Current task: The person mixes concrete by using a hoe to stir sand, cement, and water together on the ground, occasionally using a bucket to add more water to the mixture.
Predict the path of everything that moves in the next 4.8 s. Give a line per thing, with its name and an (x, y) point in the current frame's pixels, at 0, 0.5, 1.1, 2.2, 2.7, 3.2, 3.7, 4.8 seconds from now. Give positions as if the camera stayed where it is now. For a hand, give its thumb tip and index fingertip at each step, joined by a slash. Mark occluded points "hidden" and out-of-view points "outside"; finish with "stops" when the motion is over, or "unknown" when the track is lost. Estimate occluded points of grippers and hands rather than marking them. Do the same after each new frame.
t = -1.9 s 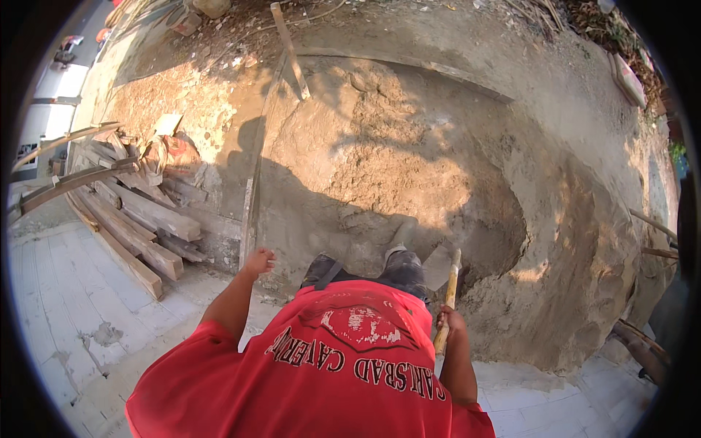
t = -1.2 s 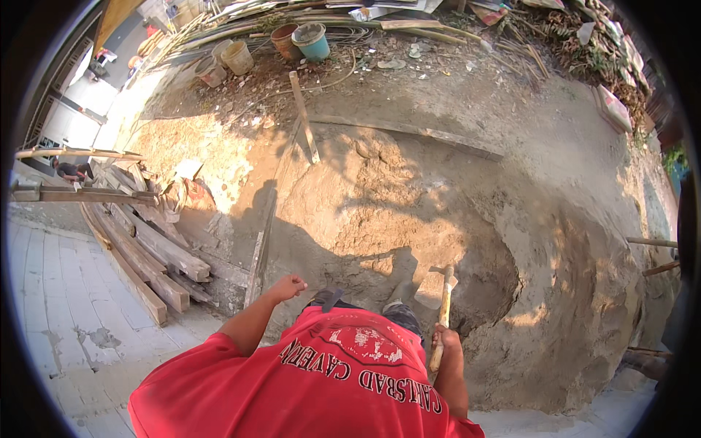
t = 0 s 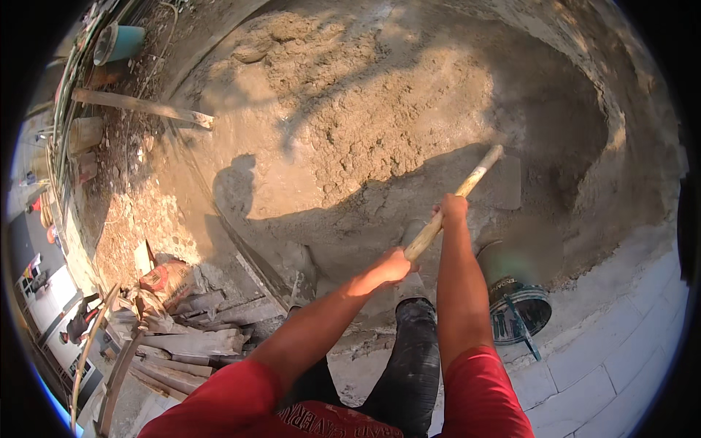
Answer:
hoe with pale wooden handle: (464, 193) (276, 201) (441, 247) (300, 267) (362, 276) (197, 235) (240, 249) (283, 286)
left hand: (421, 263)/(412, 264) (203, 285)/(203, 270) (383, 315)/(381, 304) (201, 312)/(201, 297) (290, 318)/(292, 307) (131, 251)/(129, 240) (176, 287)/(175, 273) (229, 293)/(235, 288)
right hand: (440, 193)/(439, 198) (262, 197)/(273, 201) (432, 245)/(428, 251) (261, 263)/(261, 267) (350, 270)/(349, 274) (223, 212)/(221, 215) (249, 230)/(246, 234) (302, 272)/(298, 277)

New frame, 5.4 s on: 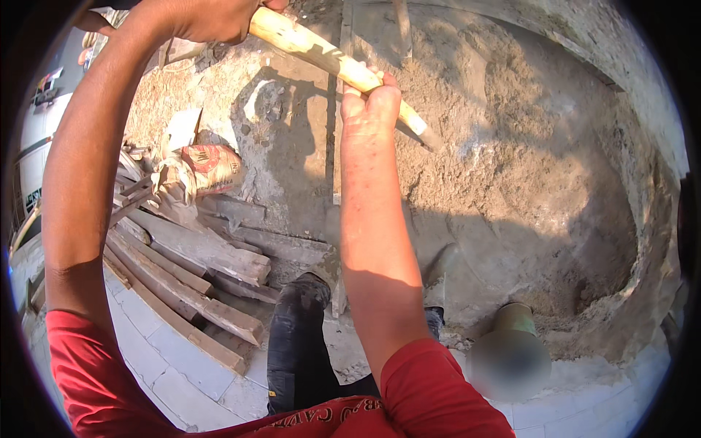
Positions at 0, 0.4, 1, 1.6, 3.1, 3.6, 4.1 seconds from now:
hoe with pale wooden handle: (364, 80) (362, 250) (364, 205) (409, 94) (334, 309) (412, 325) (474, 345)
dark buckets with teal handle: (512, 350) (512, 350) (512, 350) (512, 350) (512, 350) (516, 351) (510, 336)
left hand: (245, 29)/(258, 20) (266, 238)/(277, 234) (311, 177)/(313, 176) (307, 21)/(312, 18) (327, 326)/(324, 327) (392, 333)/(389, 338) (435, 364)/(432, 364)
right hand: (390, 75)/(382, 73) (358, 235)/(354, 238) (370, 194)/(367, 197) (425, 89)/(420, 86) (486, 386)/(487, 385) (508, 395)/(521, 392) (510, 389)/(521, 383)

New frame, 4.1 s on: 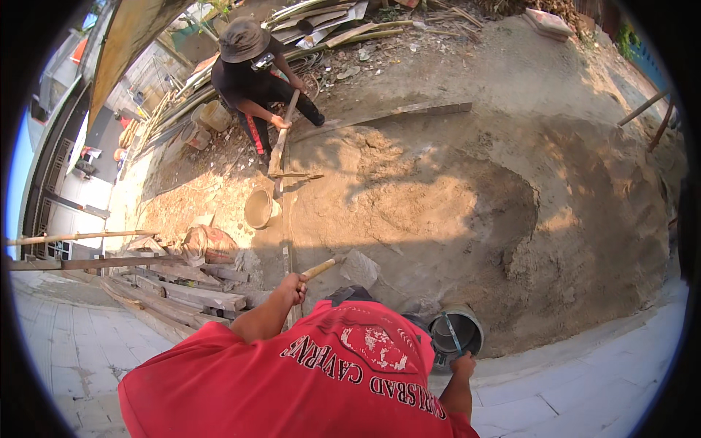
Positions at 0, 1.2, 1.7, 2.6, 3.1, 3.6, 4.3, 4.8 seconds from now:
hoe with pale wooden handle: (332, 266) (386, 194) (408, 123) (420, 82) (426, 69) (438, 68) (444, 76) (454, 69)
dark buckets with teal handle: (455, 335) hidden (544, 198) (519, 57) (481, 29) (451, 39) (437, 48) (445, 28)
left hand: (305, 278)/(304, 279) (381, 215)/(378, 217) (396, 149)/(394, 153) (410, 100)/(411, 100) (431, 92)/(436, 92) (443, 87)/(448, 84) (450, 88)/(455, 96) (497, 40)/(500, 48)
right hand: (451, 360)/(466, 355) (488, 326)/(494, 336) (571, 170)/(578, 189) (537, 31)/(540, 40) (482, 8)/(487, 15) (452, 28)/(458, 29) (441, 42)/(438, 43) (472, 32)/(470, 41)

